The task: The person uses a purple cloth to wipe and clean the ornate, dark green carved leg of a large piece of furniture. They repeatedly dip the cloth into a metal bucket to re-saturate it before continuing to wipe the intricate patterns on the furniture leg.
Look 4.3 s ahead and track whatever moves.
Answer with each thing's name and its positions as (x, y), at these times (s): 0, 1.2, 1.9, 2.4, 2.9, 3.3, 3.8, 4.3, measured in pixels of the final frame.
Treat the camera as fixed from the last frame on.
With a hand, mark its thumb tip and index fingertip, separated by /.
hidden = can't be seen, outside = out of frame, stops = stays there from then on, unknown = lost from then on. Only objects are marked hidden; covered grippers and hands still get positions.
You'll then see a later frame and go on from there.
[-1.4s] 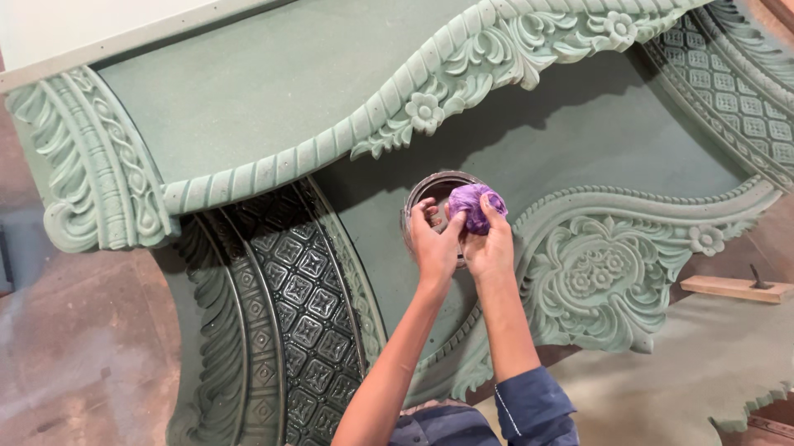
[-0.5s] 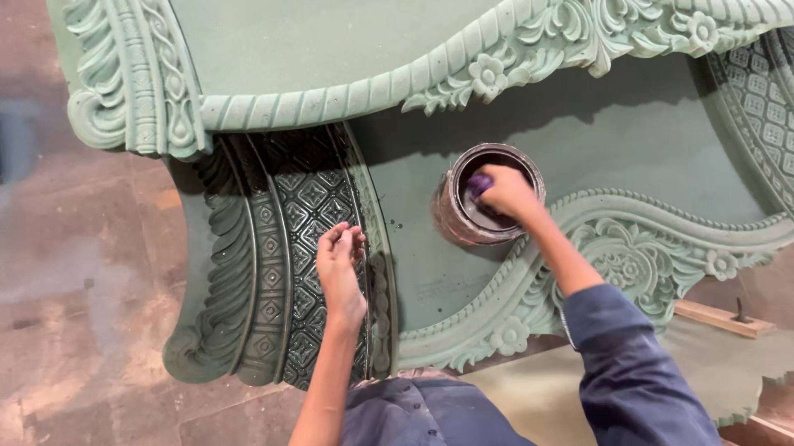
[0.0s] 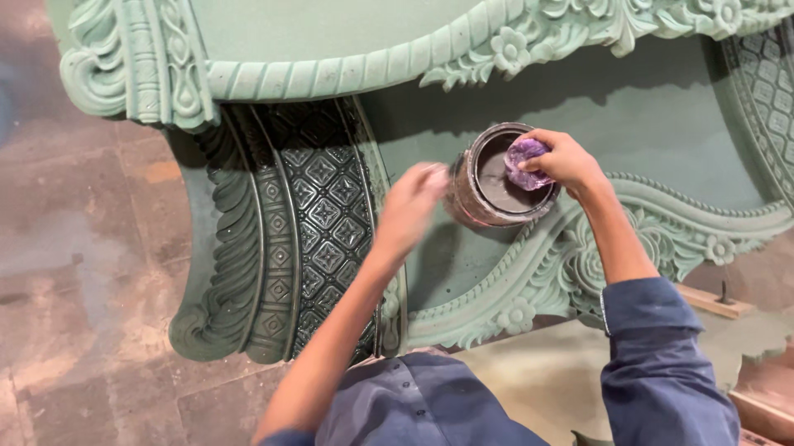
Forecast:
purple cloth: (527, 164) (578, 116) (356, 110) (355, 121) (364, 166) (373, 210) (365, 275) (355, 223)
left hand: (438, 177)/(444, 172) (234, 290)/(251, 282) (213, 298)/(229, 287) (216, 298)/(233, 290) (215, 300)/(231, 289) (216, 301)/(233, 292) (230, 294)/(245, 286) (232, 328)/(247, 318)
right hand: (522, 169)/(516, 147) (574, 111)/(585, 92) (355, 112)/(354, 106) (365, 132)/(357, 121) (339, 96)/(349, 92) (367, 207)/(369, 195) (373, 286)/(362, 265) (357, 238)/(354, 216)

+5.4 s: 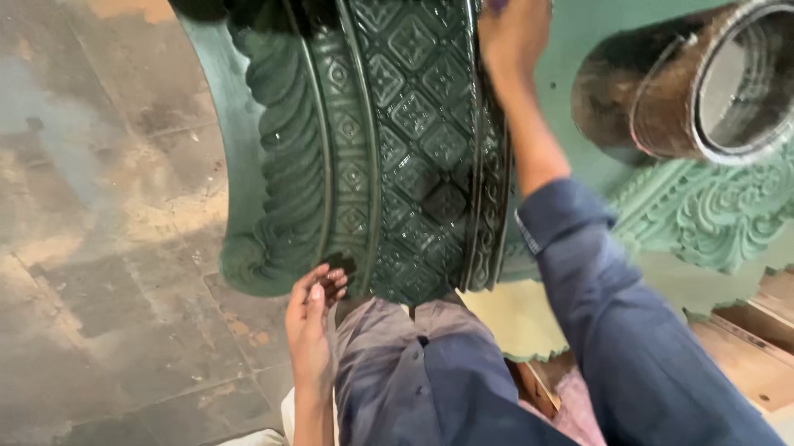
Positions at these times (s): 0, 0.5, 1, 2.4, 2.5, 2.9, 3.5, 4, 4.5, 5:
purple cloth: hidden hidden hidden hidden hidden (525, 241) (511, 189) (491, 230) (490, 238) (500, 226)
left hand: (316, 287)/(326, 269) (315, 257)/(324, 245) (312, 251)/(324, 239) (340, 246)/(347, 234) (341, 250)/(349, 237) (384, 257)/(390, 243) (429, 274)/(430, 258) (431, 274)/(433, 256) (419, 271)/(423, 253) (399, 258)/(407, 242)

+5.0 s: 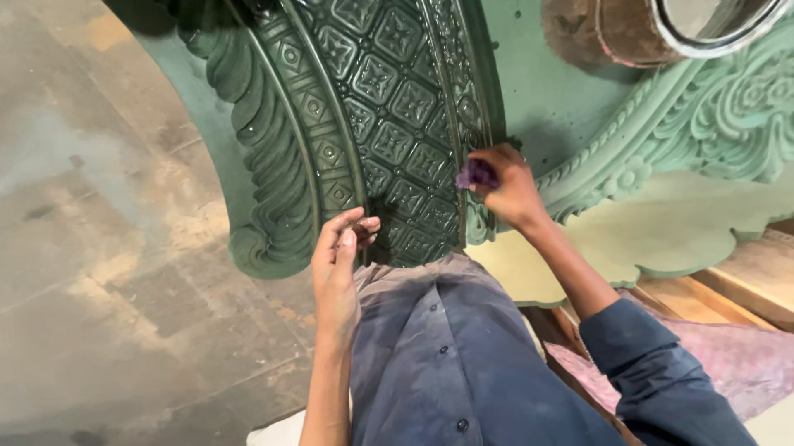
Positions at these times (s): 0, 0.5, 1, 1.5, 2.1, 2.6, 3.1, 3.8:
purple cloth: (476, 175) (472, 194) (470, 177) (471, 149) (460, 112) (455, 108) (451, 114) (383, 50)
left hand: (348, 231)/(359, 212) (329, 219)/(344, 200) (321, 212)/(338, 193) (310, 203)/(325, 185) (273, 147)/(265, 129) (278, 130)/(264, 114) (282, 130)/(268, 115) (352, 114)/(337, 91)
right hand: (478, 185)/(479, 152) (481, 209)/(474, 189) (470, 184)/(469, 156) (466, 151)/(472, 143) (464, 132)/(465, 96) (459, 140)/(451, 99) (448, 138)/(435, 98) (401, 92)/(376, 60)

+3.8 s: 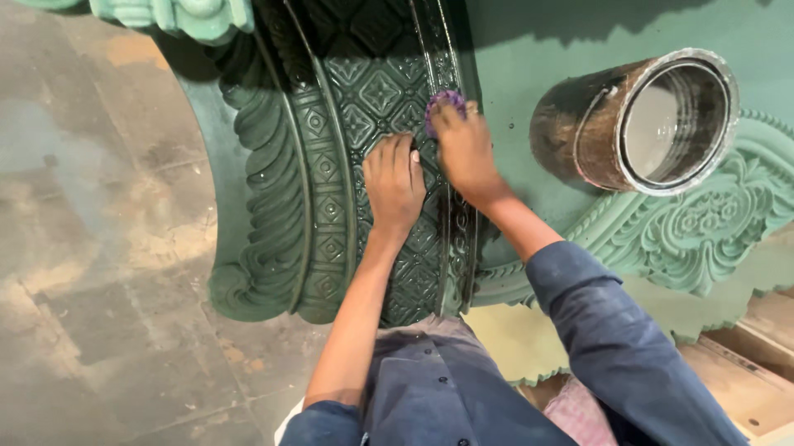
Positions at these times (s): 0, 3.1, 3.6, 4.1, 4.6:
purple cloth: (444, 110) (470, 155) (452, 118) (466, 92) (468, 88)
left hand: (415, 153)/(408, 132) (383, 177)/(352, 160) (385, 183)/(358, 166) (416, 229)/(389, 220) (463, 274)/(435, 273)
right hand: (450, 145)/(437, 116) (468, 131)/(468, 120) (458, 127)/(457, 122) (488, 137)/(460, 120) (480, 110)/(458, 103)

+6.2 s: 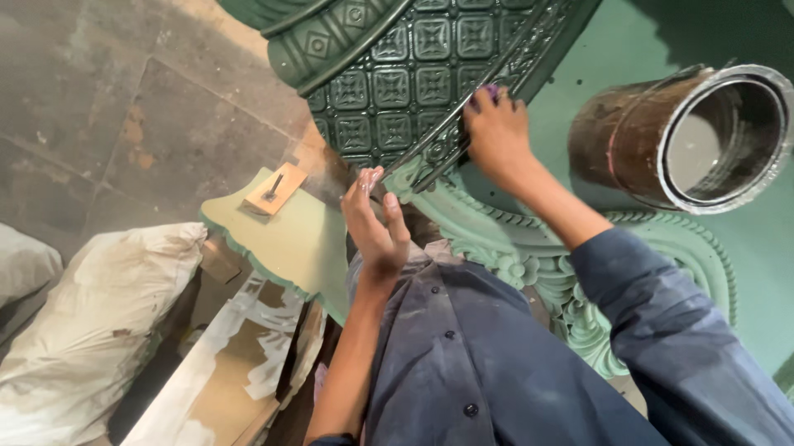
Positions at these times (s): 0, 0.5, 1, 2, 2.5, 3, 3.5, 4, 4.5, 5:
purple cloth: (486, 97) (444, 139) (432, 164) (518, 128) (728, 95) (764, 94) (746, 110) (728, 113) (737, 114) (743, 98)
left hand: (389, 197)/(364, 173) (386, 198)/(363, 174) (383, 197)/(358, 172) (379, 192)/(349, 165) (415, 164)/(395, 125) (414, 163)/(393, 124) (710, 105)/(706, 80) (722, 92)/(714, 85) (733, 118)/(730, 69) (747, 96)/(738, 43)
right hand: (466, 145)/(454, 123) (446, 164)/(439, 150) (448, 184)/(429, 164) (523, 131)/(516, 101) (740, 83)/(738, 60) (785, 84)/(787, 71) (751, 108)/(775, 90) (763, 111)/(757, 102) (783, 118)/(769, 102) (787, 123)/(779, 106)

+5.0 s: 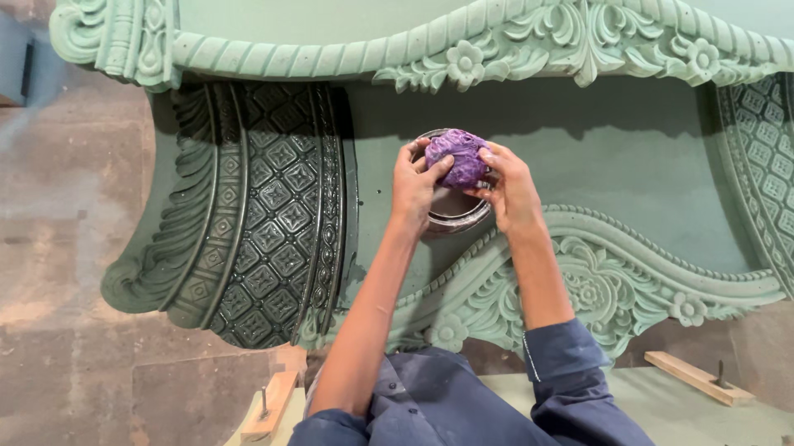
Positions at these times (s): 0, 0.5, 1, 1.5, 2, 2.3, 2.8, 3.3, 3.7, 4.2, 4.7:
purple cloth: (457, 159) (461, 157) (468, 162) (462, 162) (464, 166) (435, 170) (475, 155) (468, 140) (478, 123) (430, 231) (350, 322)
left hand: (452, 159)/(431, 141) (454, 164)/(443, 156) (428, 166)/(440, 172) (431, 164)/(440, 158) (404, 162)/(417, 158) (384, 159)/(403, 155) (203, 344)/(219, 328) outside outside outside outside
right hand: (487, 153)/(478, 148) (495, 149)/(492, 155) (459, 166)/(473, 137) (468, 155)/(465, 144) (458, 178)/(464, 144) (437, 178)/(428, 157) (472, 164)/(459, 143) (464, 145)/(459, 124) (475, 118)/(473, 95) (429, 236)/(425, 210) (364, 323)/(340, 321)

